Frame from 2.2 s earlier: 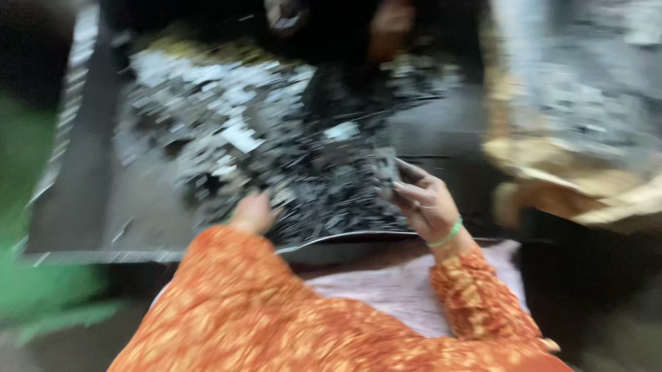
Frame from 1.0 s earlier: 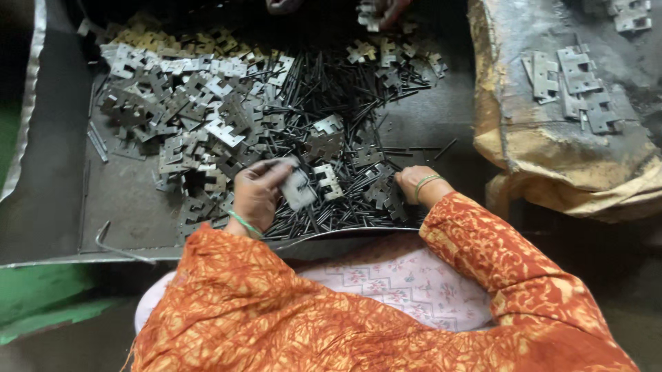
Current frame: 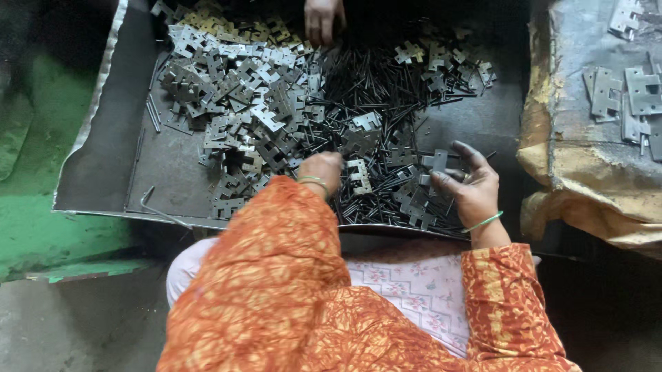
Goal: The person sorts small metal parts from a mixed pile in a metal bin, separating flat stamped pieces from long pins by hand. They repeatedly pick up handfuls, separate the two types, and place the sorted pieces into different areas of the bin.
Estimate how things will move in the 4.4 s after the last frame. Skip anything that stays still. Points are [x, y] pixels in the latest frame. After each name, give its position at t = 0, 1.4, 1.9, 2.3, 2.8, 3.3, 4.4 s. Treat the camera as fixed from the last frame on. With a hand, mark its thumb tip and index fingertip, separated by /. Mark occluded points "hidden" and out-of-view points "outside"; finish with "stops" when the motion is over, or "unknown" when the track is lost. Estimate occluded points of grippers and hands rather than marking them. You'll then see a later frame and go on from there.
grey notched hinge plate: [439, 167] [641, 81] [639, 93] [639, 93] [639, 93] [639, 93] hidden
shiny notched hinge plate: [358, 177] [349, 167] [336, 176] [314, 165] [279, 147] hidden hidden
dark notched hinge plate: hidden hidden hidden [417, 200] [402, 164] [408, 168] [403, 157]
left hand: [335, 173]/[336, 165] [355, 197]/[360, 184] [329, 166]/[331, 165] [322, 208]/[336, 197] [292, 152]/[285, 132] [335, 175]/[335, 174] [282, 146]/[292, 148]
right hand: [439, 176]/[451, 150] [654, 97]/[653, 77] [415, 198]/[402, 178] [422, 210]/[414, 198] [399, 168]/[398, 164] [412, 169]/[410, 163] [403, 166]/[404, 145]

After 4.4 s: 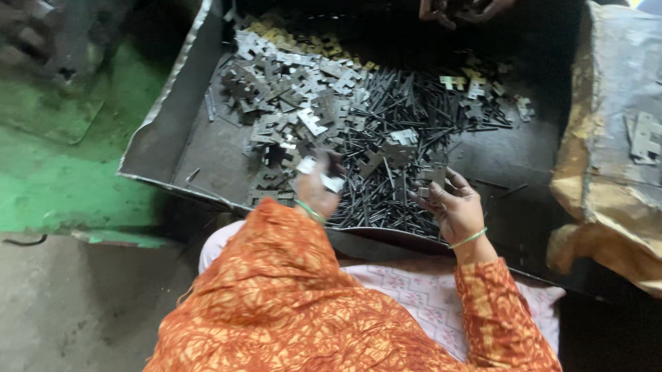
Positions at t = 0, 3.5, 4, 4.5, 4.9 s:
right hand: [433, 186]/[437, 167] [460, 226]/[469, 221] [457, 229]/[470, 225] [469, 231]/[471, 228] [483, 222]/[483, 209]

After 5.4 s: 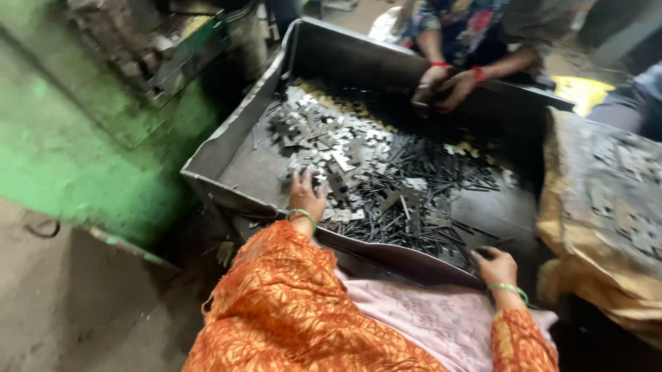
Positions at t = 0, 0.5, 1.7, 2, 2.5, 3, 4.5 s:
left hand: [326, 183]/[314, 167] [340, 208]/[331, 199] [330, 213]/[325, 204] [329, 214]/[323, 208] [331, 211]/[325, 205] [332, 212]/[324, 204] [360, 221]/[358, 209]
right hand: [467, 249]/[476, 244] [452, 250]/[459, 241] [443, 252]/[447, 248] [443, 251]/[448, 247] [445, 250]/[449, 245] [446, 249]/[451, 245] [428, 219]/[431, 207]

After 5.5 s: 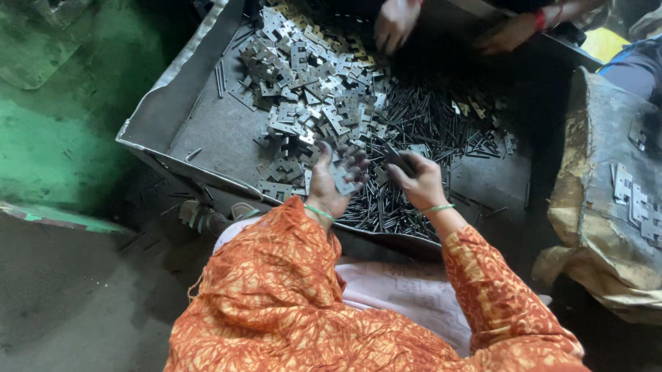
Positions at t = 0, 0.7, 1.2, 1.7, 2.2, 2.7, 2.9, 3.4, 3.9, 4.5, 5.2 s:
stack of flat hinge plates: [346, 176] [322, 166] [351, 180] [333, 169] [326, 163] [325, 163] [332, 165] [331, 164] [342, 163] [342, 155] [319, 163]
left hand: [322, 145]/[345, 150] [300, 135]/[323, 139] [341, 150]/[354, 155] [322, 147]/[331, 154] [315, 144]/[326, 151] [321, 144]/[329, 149] [330, 146]/[336, 152] [326, 145]/[332, 150] [327, 145]/[346, 153] [354, 156]/[357, 153] [311, 137]/[317, 145]
right hand: [387, 174]/[388, 163] [352, 191]/[340, 184] [379, 165]/[376, 163] [405, 162]/[408, 148] [365, 178]/[376, 163] [374, 181]/[381, 171] [390, 172]/[389, 163] [375, 189]/[371, 177] [347, 175]/[346, 154] [374, 123]/[373, 125] [368, 147]/[362, 133]

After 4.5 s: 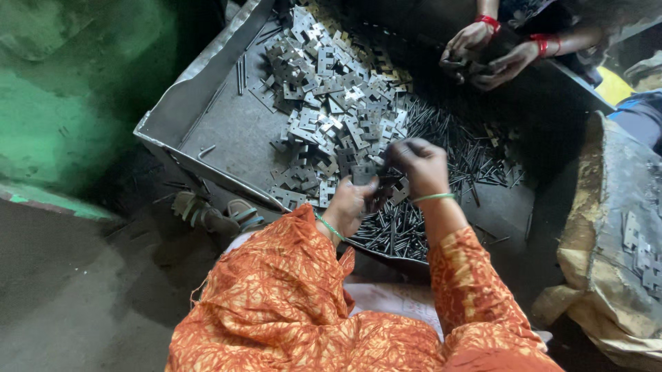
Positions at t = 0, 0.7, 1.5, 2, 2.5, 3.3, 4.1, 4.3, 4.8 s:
stack of flat hinge plates: [362, 173] [337, 178] [345, 189] [344, 187] [339, 180] [348, 185] [332, 180] stops
left hand: [374, 176]/[378, 173] [333, 151]/[338, 159] [341, 153]/[347, 165] [342, 155]/[347, 163] [325, 149]/[337, 160] [337, 156]/[351, 164] [319, 151]/[331, 151] [314, 150]/[329, 153] [331, 155]/[333, 157]
right hand: [399, 145]/[396, 146] [385, 166]/[381, 151] [413, 200]/[399, 186] [419, 189]/[422, 169] [380, 205]/[367, 180] [410, 146]/[400, 145] [368, 169]/[364, 156] [362, 191]/[361, 173] [356, 198]/[358, 191]

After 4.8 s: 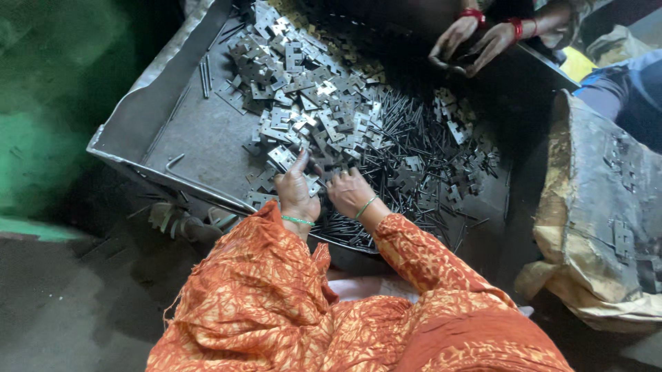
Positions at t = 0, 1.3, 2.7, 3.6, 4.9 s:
stack of flat hinge plates: [305, 176] [324, 189] [323, 185] [344, 187] [475, 295]
left hand: [303, 151]/[305, 153] [330, 164]/[332, 167] [331, 166]/[331, 169] [362, 186]/[364, 187] [484, 299]/[491, 296]
right hand: [334, 193]/[336, 185] [442, 177]/[434, 174] [387, 204]/[380, 194] [399, 181]/[397, 165] [493, 308]/[507, 293]

